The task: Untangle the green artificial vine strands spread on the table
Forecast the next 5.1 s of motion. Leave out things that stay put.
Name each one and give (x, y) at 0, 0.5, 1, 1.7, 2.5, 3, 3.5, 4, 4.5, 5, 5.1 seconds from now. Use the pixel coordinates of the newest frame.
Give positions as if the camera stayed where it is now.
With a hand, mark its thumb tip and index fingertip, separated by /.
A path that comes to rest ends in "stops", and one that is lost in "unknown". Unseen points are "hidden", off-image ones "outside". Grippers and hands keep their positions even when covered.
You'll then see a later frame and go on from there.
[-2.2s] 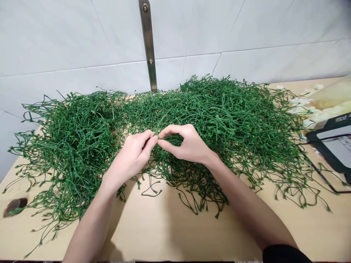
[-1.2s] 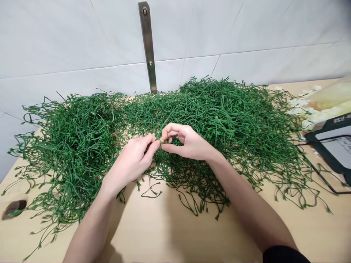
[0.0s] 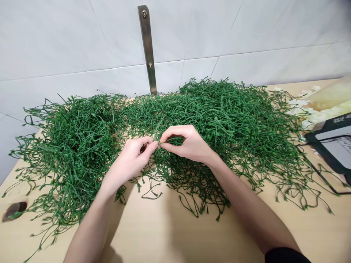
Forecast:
tangled green artificial vine sprig: (158, 141) (157, 142) (159, 143) (163, 140) (163, 136) (158, 136) (158, 139) (162, 140) (164, 141) (166, 142) (167, 143)
left hand: (158, 143)/(149, 156) (159, 144)/(149, 156) (159, 145)/(149, 158) (164, 144)/(153, 156) (165, 141)/(156, 155) (158, 135)/(147, 152) (162, 146)/(156, 151) (160, 144)/(159, 146) (160, 147)/(163, 139) (164, 147)/(164, 147) (164, 147)/(164, 148)
right hand: (163, 145)/(161, 145) (164, 149)/(160, 147) (160, 148)/(164, 152) (165, 143)/(165, 151) (166, 143)/(168, 154) (166, 144)/(161, 145) (163, 152)/(166, 152) (160, 153)/(163, 147) (167, 150)/(167, 155) (165, 150)/(167, 155) (166, 151)/(172, 157)

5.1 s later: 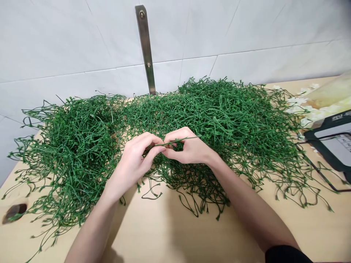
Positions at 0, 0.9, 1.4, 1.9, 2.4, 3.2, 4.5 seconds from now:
tangled green artificial vine sprig: (166, 143) (164, 143) (165, 143) (153, 135) (154, 135) (154, 138) (148, 135)
left hand: (163, 146)/(163, 148) (163, 147)/(157, 157) (163, 147)/(165, 155) (154, 136)/(150, 142) (155, 136)/(150, 141) (157, 136)/(152, 142) (149, 134)/(134, 120)
right hand: (165, 151)/(171, 156) (164, 154)/(171, 161) (162, 153)/(168, 161) (162, 142)/(158, 147) (156, 143)/(156, 148) (165, 142)/(162, 153) (152, 145)/(150, 145)

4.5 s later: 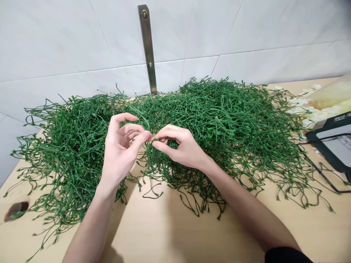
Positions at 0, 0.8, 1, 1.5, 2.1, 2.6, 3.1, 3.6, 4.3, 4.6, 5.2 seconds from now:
tangled green artificial vine sprig: (150, 134) (159, 132) (159, 132) (164, 136) (161, 132) (167, 135) (164, 134) (162, 132) (163, 133) (167, 135) (170, 142)
left hand: (151, 133)/(137, 119) (157, 137)/(154, 139) (157, 136)/(154, 140) (159, 138)/(157, 144) (157, 135)/(154, 138) (165, 140)/(160, 149) (164, 135)/(157, 144) (161, 135)/(158, 140) (162, 136)/(158, 139) (161, 138)/(158, 140) (162, 144)/(162, 145)
right hand: (154, 144)/(152, 144) (157, 144)/(161, 141) (158, 142)/(160, 148) (162, 143)/(162, 153) (161, 138)/(162, 148) (164, 141)/(166, 153) (166, 144)/(165, 154) (165, 145)/(160, 141) (164, 152)/(164, 141) (163, 150)/(164, 142) (169, 146)/(171, 150)

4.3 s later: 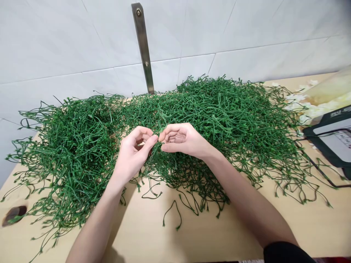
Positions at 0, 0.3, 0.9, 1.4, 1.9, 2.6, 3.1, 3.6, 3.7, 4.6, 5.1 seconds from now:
tangled green artificial vine sprig: (160, 133) (163, 135) (167, 142) (168, 140) (168, 141) (166, 153) (157, 150) (158, 135) (158, 135) (170, 144) (169, 142)
left hand: (159, 136)/(155, 139) (158, 138)/(155, 140) (159, 144)/(159, 145) (163, 145)/(161, 145) (161, 145)/(161, 145) (156, 145)/(159, 149) (153, 143)/(152, 147) (156, 138)/(154, 136) (156, 139)/(155, 136) (159, 142)/(161, 146) (155, 139)/(159, 141)
right hand: (161, 152)/(161, 142) (160, 150)/(161, 142) (167, 145)/(169, 149) (167, 144)/(169, 149) (167, 146)/(167, 150) (166, 142)/(169, 151) (164, 145)/(162, 149) (158, 141)/(159, 144) (159, 140)/(159, 144) (158, 147)/(164, 155) (160, 145)/(162, 154)

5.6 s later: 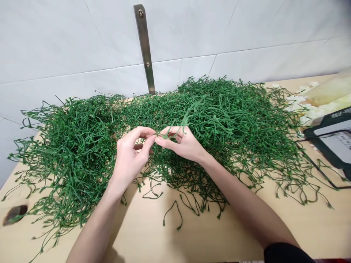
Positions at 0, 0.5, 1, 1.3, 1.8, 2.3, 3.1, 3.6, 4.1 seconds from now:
tangled green artificial vine sprig: (166, 136) (167, 139) (172, 147) (173, 149) (175, 154) (166, 137) (161, 135) (167, 141) (163, 135)
left hand: (155, 137)/(155, 136) (156, 139)/(158, 140) (159, 142)/(161, 145) (159, 143)/(163, 146) (161, 145)/(166, 149) (161, 139)/(160, 140) (160, 138)/(159, 140) (162, 143)/(161, 142) (162, 138)/(160, 138)
right hand: (157, 143)/(157, 142) (160, 150)/(164, 142) (164, 149)/(164, 147) (166, 141)/(163, 148) (166, 150)/(167, 157) (162, 148)/(161, 154) (162, 145)/(161, 155) (160, 151)/(160, 157) (165, 146)/(163, 155)

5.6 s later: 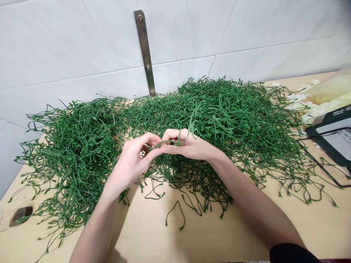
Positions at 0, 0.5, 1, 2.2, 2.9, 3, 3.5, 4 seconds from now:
tangled green artificial vine sprig: (173, 142) (173, 142) (174, 143) (171, 137) (168, 134) (169, 134) (180, 151) (182, 158)
left hand: (165, 148)/(163, 147) (166, 154)/(166, 147) (163, 151)/(164, 149) (163, 141)/(160, 140) (162, 140)/(157, 141) (162, 141)/(158, 141) (166, 146)/(163, 149) (168, 150)/(169, 154)
right hand: (161, 150)/(163, 151) (163, 150)/(162, 153) (163, 152)/(164, 154) (168, 144)/(167, 153) (159, 145)/(161, 145) (162, 144)/(163, 143) (167, 152)/(165, 156) (170, 149)/(173, 161)

